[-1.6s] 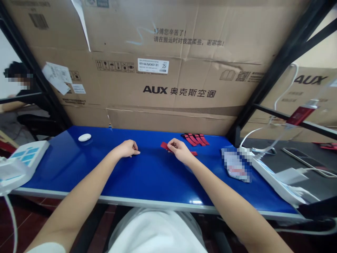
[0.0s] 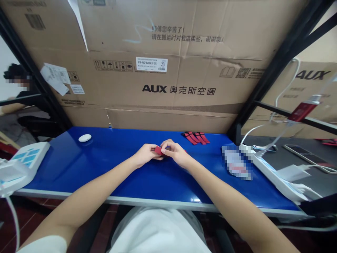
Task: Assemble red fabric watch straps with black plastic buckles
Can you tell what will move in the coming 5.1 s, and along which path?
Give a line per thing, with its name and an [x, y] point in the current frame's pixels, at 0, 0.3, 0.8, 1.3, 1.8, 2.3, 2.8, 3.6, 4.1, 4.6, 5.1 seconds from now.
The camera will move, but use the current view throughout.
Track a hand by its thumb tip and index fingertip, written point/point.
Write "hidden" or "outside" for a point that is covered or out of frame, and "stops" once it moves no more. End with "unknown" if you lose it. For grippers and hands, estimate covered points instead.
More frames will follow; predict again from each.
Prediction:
black plastic buckle: [159, 150] [159, 150] [159, 151] [161, 151] [156, 148] [156, 143] [159, 149] hidden hidden hidden [165, 149]
left hand: [164, 154]/[164, 151] [160, 152]/[161, 150] [161, 151]/[161, 150] [163, 152]/[160, 149] [155, 148]/[154, 145] [154, 143]/[153, 144] [159, 144]/[156, 144] [165, 152]/[166, 147] [166, 157]/[166, 148] [166, 156]/[162, 148] [165, 156]/[157, 149]
right hand: [162, 151]/[164, 152] [166, 152]/[168, 153] [165, 152]/[167, 153] [162, 151]/[165, 150] [170, 149]/[170, 148] [166, 147]/[167, 146] [165, 146]/[165, 149] [165, 149]/[166, 152] [162, 151]/[167, 154] [163, 150]/[165, 149] [161, 155]/[160, 147]

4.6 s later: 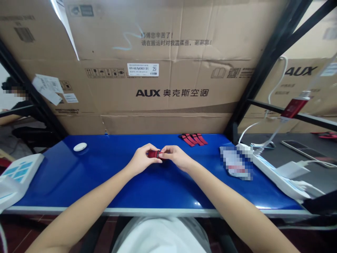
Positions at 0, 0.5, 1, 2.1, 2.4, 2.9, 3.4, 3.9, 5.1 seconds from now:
black plastic buckle: hidden [162, 154] [164, 151] [155, 144] stops
left hand: [162, 162]/[158, 153] [161, 162]/[154, 154] [159, 155]/[153, 150] [155, 158]/[158, 156] [153, 158]/[153, 150] [153, 160]/[150, 148] [153, 159]/[150, 148] [152, 159]/[150, 148] [161, 163]/[162, 158]
right hand: [159, 155]/[162, 154] [157, 161]/[156, 152] [163, 157]/[161, 149] stops

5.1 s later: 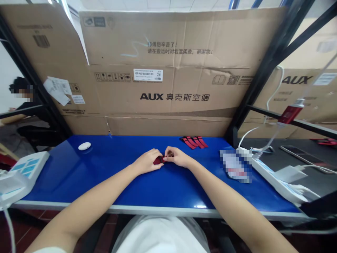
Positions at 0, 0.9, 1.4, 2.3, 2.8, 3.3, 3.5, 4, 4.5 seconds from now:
red fabric strap: [159, 160] [161, 160] [165, 147] [143, 160] [138, 152] stops
red fabric strap: [189, 143] [189, 143] [189, 143] [184, 140] [177, 146] [166, 150] [161, 156] [163, 157] [163, 154]
left hand: [163, 164]/[164, 159] [164, 164]/[165, 159] [168, 159]/[168, 160] [150, 150]/[148, 155] [140, 148]/[137, 146] [150, 152]/[149, 149] [163, 161]/[162, 154] [166, 162]/[165, 157] [165, 165]/[163, 158]
right hand: [163, 160]/[166, 157] [167, 157]/[169, 158] [169, 148]/[172, 148] [176, 150]/[176, 144] [168, 155]/[167, 149] [175, 153]/[171, 150] [166, 159]/[165, 156] [166, 156]/[168, 157] [167, 152]/[170, 155]

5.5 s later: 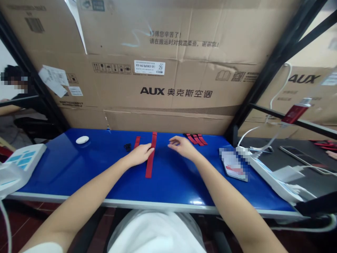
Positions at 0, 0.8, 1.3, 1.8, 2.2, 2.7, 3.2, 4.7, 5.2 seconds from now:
red fabric strap: [151, 155] [136, 149] stops
red fabric strap: [192, 139] [176, 147] [161, 149] [161, 152] [162, 154] [173, 141] [162, 161] [140, 145] [140, 145]
red fabric strap: [198, 140] [198, 140] [198, 140] [198, 140] [198, 140] [198, 140] [198, 140] [163, 153] [160, 154]
left hand: [155, 149]/[154, 152] [145, 146]/[144, 144] [158, 154]/[158, 146] [164, 157]/[164, 150] [162, 158]/[162, 152] [161, 154]/[160, 159] [162, 149]/[160, 156] [145, 147]/[148, 146] [163, 159]/[161, 155]
right hand: [170, 145]/[170, 142] [181, 146]/[175, 141] [168, 151]/[168, 149] [165, 152]/[167, 152] [165, 150]/[167, 152] [180, 131]/[183, 135] [162, 144]/[165, 147] [171, 152]/[166, 146] [165, 158]/[163, 154]

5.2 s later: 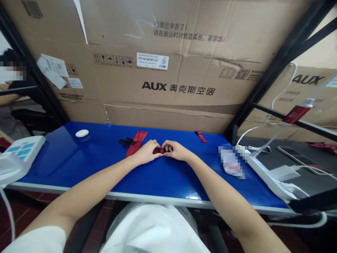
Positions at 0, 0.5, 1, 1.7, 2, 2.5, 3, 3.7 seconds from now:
red fabric strap: [160, 150] [161, 151] [161, 150] [166, 138] [179, 139] [151, 151] [142, 148] [146, 136]
red fabric strap: [202, 137] [202, 137] [202, 137] [202, 137] [202, 137] [202, 137] [193, 138] [172, 143]
black plastic buckle: [199, 133] [199, 133] [199, 133] [199, 133] [199, 133] [199, 133] [195, 135] [180, 141]
left hand: [162, 154]/[161, 151] [163, 155]/[163, 151] [164, 155]/[162, 150] [167, 153]/[166, 147] [163, 151]/[161, 157] [157, 143]/[154, 148] [146, 139]/[143, 136] [161, 151]/[162, 146]
right hand: [164, 154]/[163, 150] [166, 155]/[167, 150] [165, 149]/[167, 151] [170, 142]/[170, 142] [185, 127]/[187, 130] [170, 140]/[170, 139] [178, 144]/[182, 141] [179, 144]/[177, 141]

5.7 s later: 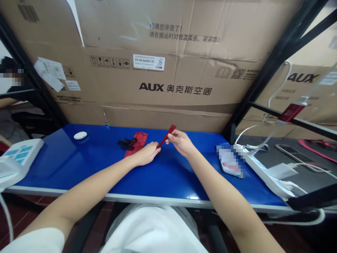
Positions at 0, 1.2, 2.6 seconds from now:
red fabric strap: [166, 137] [178, 150] [176, 147]
left hand: [160, 149]/[159, 151] [155, 144]/[155, 141] [145, 152]/[144, 148]
right hand: [169, 135]/[170, 136] [165, 148]/[166, 147] [163, 143]/[166, 144]

